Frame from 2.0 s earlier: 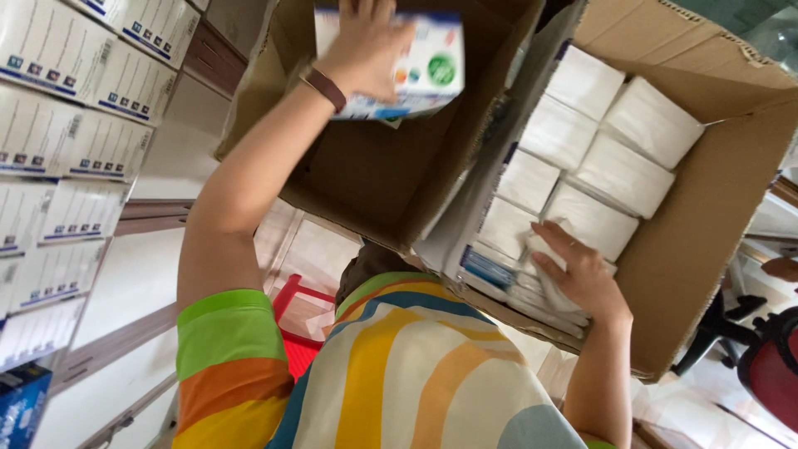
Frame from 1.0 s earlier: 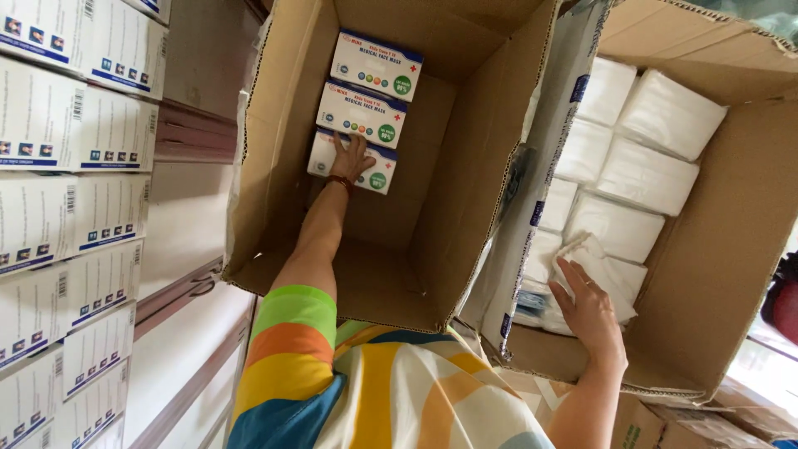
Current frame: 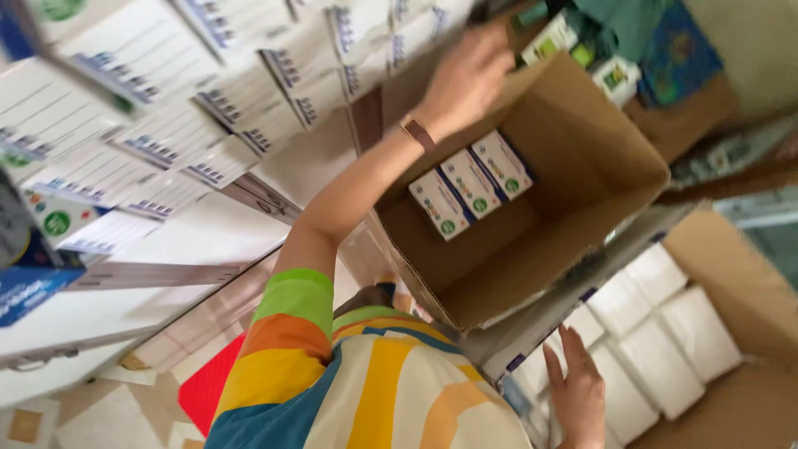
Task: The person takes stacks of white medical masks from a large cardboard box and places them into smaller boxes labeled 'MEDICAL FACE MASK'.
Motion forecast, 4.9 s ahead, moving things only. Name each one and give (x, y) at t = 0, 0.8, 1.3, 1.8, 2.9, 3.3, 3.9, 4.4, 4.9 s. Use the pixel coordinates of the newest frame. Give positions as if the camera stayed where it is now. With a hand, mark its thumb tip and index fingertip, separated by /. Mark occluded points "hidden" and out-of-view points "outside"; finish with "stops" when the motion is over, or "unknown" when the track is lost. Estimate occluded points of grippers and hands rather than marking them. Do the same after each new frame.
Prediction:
white and blue face mask box: hidden hidden outside (518, 65) (577, 307) (581, 323) (593, 341) (582, 333) (593, 342)
white wiping cloth: (559, 382) (559, 382) (559, 382) (559, 382) (559, 382) (540, 381) (638, 382) (617, 335) (652, 395)
right hand: (549, 349)/(563, 327) (544, 359)/(554, 340) (551, 359)/(556, 330) (610, 362)/(638, 333) (631, 334)/(614, 330) (509, 386)/(541, 354) (586, 397)/(617, 362) (576, 343)/(608, 321) (657, 384)/(634, 373)

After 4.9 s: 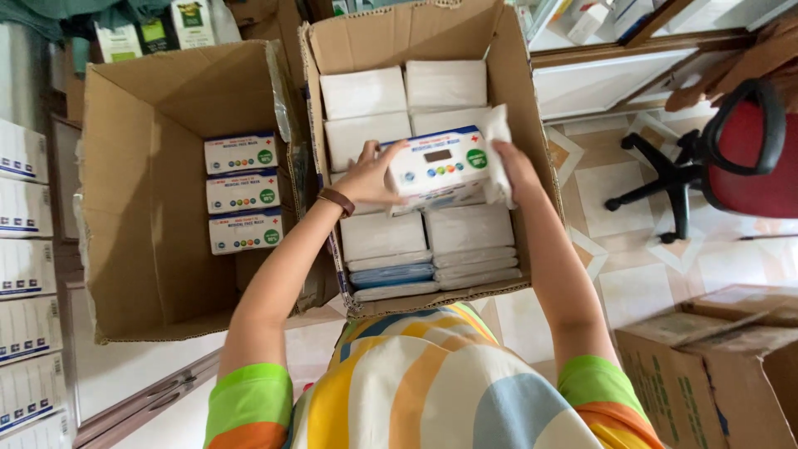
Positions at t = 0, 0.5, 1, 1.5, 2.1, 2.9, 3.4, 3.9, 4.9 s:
white and blue face mask box: (439, 168) (433, 122) (430, 119) (413, 152) (403, 130) (430, 191) (423, 224) (376, 105) (447, 122)
white wiping cloth: (499, 152) (488, 126) (484, 117) (502, 141) (477, 149) (500, 117) (467, 160) (479, 175) (486, 228)
left hand: (400, 211)/(400, 142) (390, 123)/(374, 103) (382, 133)/(366, 102) (350, 136)/(357, 103) (344, 111)/(360, 106) (399, 162)/(412, 114) (427, 195)/(436, 127) (331, 103)/(356, 88) (392, 121)/(365, 93)
right hand: (496, 142)/(489, 149) (458, 156)/(471, 121) (452, 154)/(461, 119) (495, 155)/(491, 132) (470, 159)/(474, 136) (494, 137)/(489, 125) (467, 172)/(459, 156) (468, 162)/(476, 151) (544, 126)/(514, 118)

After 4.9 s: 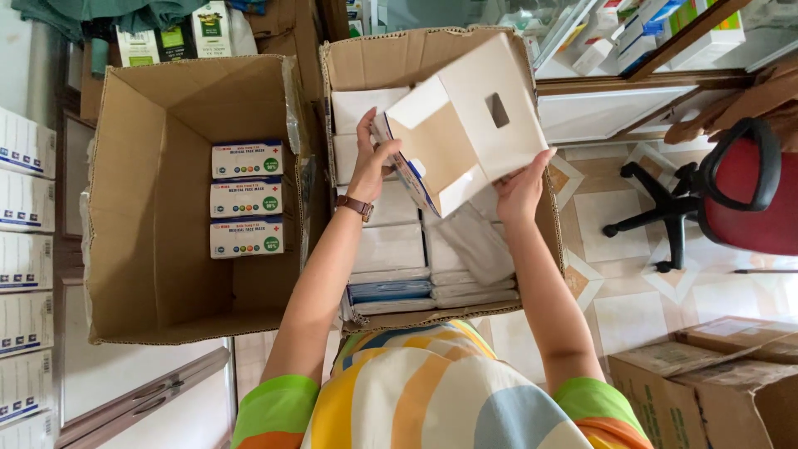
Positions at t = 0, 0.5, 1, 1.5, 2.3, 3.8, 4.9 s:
white and blue face mask box: (449, 143) (442, 196) (434, 201) (440, 200) (339, 70) (305, 64) (325, 58)
left hand: (394, 140)/(370, 109) (408, 180)/(404, 156) (394, 175)/(383, 163) (384, 182)/(403, 144) (254, 83)/(222, 22) (232, 88)/(185, 34) (250, 75)/(206, 22)
right hand: (545, 154)/(515, 143) (491, 160)/(493, 163) (446, 208)/(487, 173) (496, 184)/(495, 160) (368, 149)/(363, 130) (370, 146)/(348, 119) (399, 144)/(399, 103)

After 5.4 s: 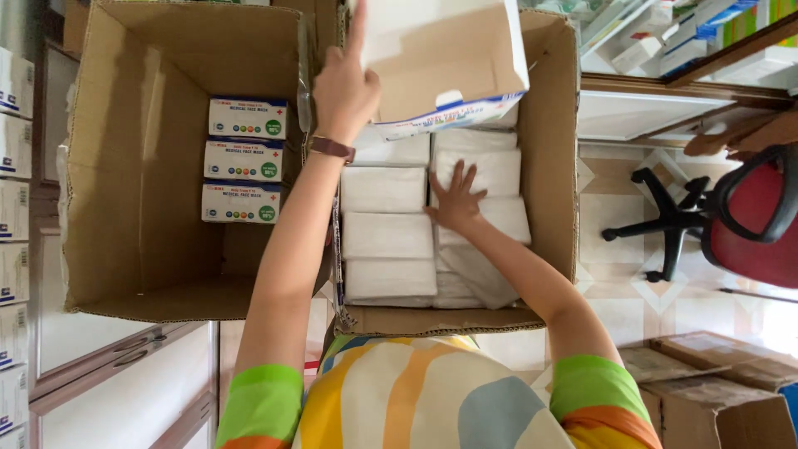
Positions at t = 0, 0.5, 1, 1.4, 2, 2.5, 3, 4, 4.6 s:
white and blue face mask box: (443, 77) (448, 118) (445, 126) (445, 130) (431, 129) stops
white wiping cloth: (480, 274) (480, 274) (480, 274) (480, 274) (480, 274) (480, 274) (478, 270) (484, 291) (484, 291)
wrapped stack of white masks: (486, 221) (493, 264) (484, 260) (484, 260) (483, 261) (466, 219) (452, 160) (438, 141) (440, 146)
left hand: (366, 68)/(355, 2) (384, 102)/(393, 50) (439, 143)/(431, 106) (421, 143)/(415, 113) (483, 233)/(489, 216) (469, 242)/(480, 191) (438, 152)/(468, 147) (414, 124)/(445, 109) (411, 120)/(458, 116)
right hand: (424, 209)/(435, 172) (436, 241)/(439, 213) (465, 161)/(477, 122) (483, 132)/(506, 112) (504, 267)/(513, 258) (529, 247)/(533, 245) (473, 284)/(454, 243) (417, 234)/(425, 231) (528, 209)/(532, 205)

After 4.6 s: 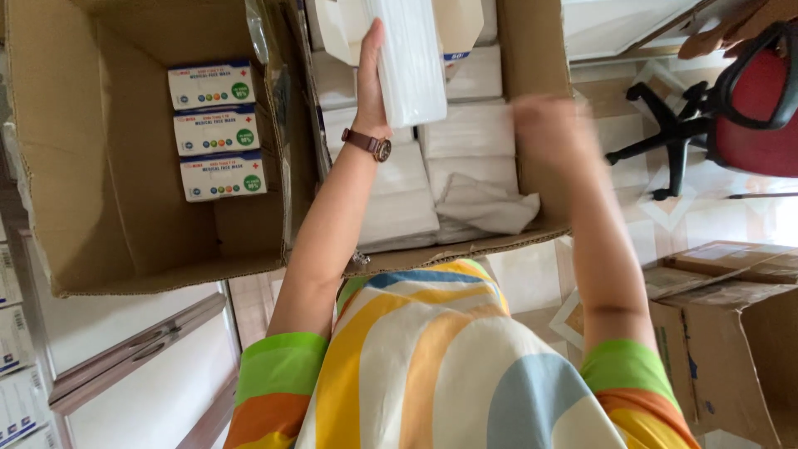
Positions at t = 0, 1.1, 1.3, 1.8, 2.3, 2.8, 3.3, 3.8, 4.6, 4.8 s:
white wiping cloth: (486, 208) (486, 208) (486, 208) (480, 200) (441, 81) (486, 33) (400, 94) (478, 95) (459, 64) (434, 42)
wrapped stack of white masks: (410, 56) (395, 45) (394, 48) (382, 36) (419, 44) (431, 70) (392, 43) (417, 40) (437, 77) (418, 50)
left hand: (373, 28)/(425, 21) (370, 30)/(414, 26) (365, 30)/(400, 20) (355, 27)/(392, 15) (372, 38)/(422, 31) (394, 53)/(445, 51) (358, 41)/(411, 31) (403, 53)/(397, 26) (413, 63)/(447, 59) (394, 50)/(434, 45)
right hand: (517, 124)/(521, 120) (653, 90)/(671, 94) (600, 97)/(612, 79) (470, 204)/(451, 180) (425, 91)/(450, 28) (453, 58)/outside (380, 159)/(393, 73) (478, 103)/(464, 71) (429, 78)/(464, 15) (397, 129)/(433, 47)

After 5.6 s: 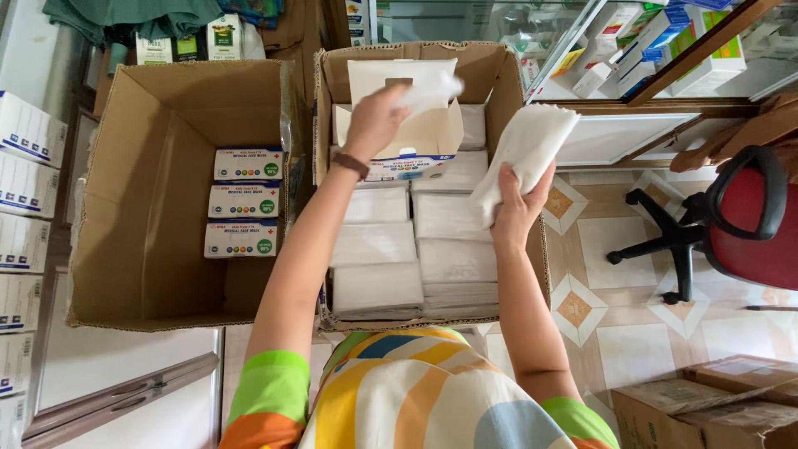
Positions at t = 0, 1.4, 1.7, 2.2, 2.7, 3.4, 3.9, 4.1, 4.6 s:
white wiping cloth: (524, 160) (526, 159) (541, 159) (540, 162) (527, 155) (391, 202) (479, 156) (439, 169) (474, 181)
wrapped stack of white masks: (426, 90) (399, 144) (386, 146) stops
wrapped stack of white masks: (449, 215) (449, 215) (449, 215) (459, 216) (455, 185) (401, 157) (423, 207) (414, 181) (414, 161)
left hand: (411, 106)/(413, 91) (427, 139)/(406, 160) (449, 143)/(443, 144) (448, 225)/(460, 186) (451, 183)/(448, 162) (366, 130)/(429, 131) (427, 170)/(458, 165) (407, 157)/(447, 155) (405, 154)/(401, 125)
right hand: (505, 170)/(542, 144) (507, 168)/(535, 146) (525, 162)/(556, 144) (527, 164)/(558, 148) (506, 163)/(541, 139) (378, 236)/(363, 207) (457, 174)/(482, 139) (417, 199)/(448, 156) (459, 202)/(459, 166)

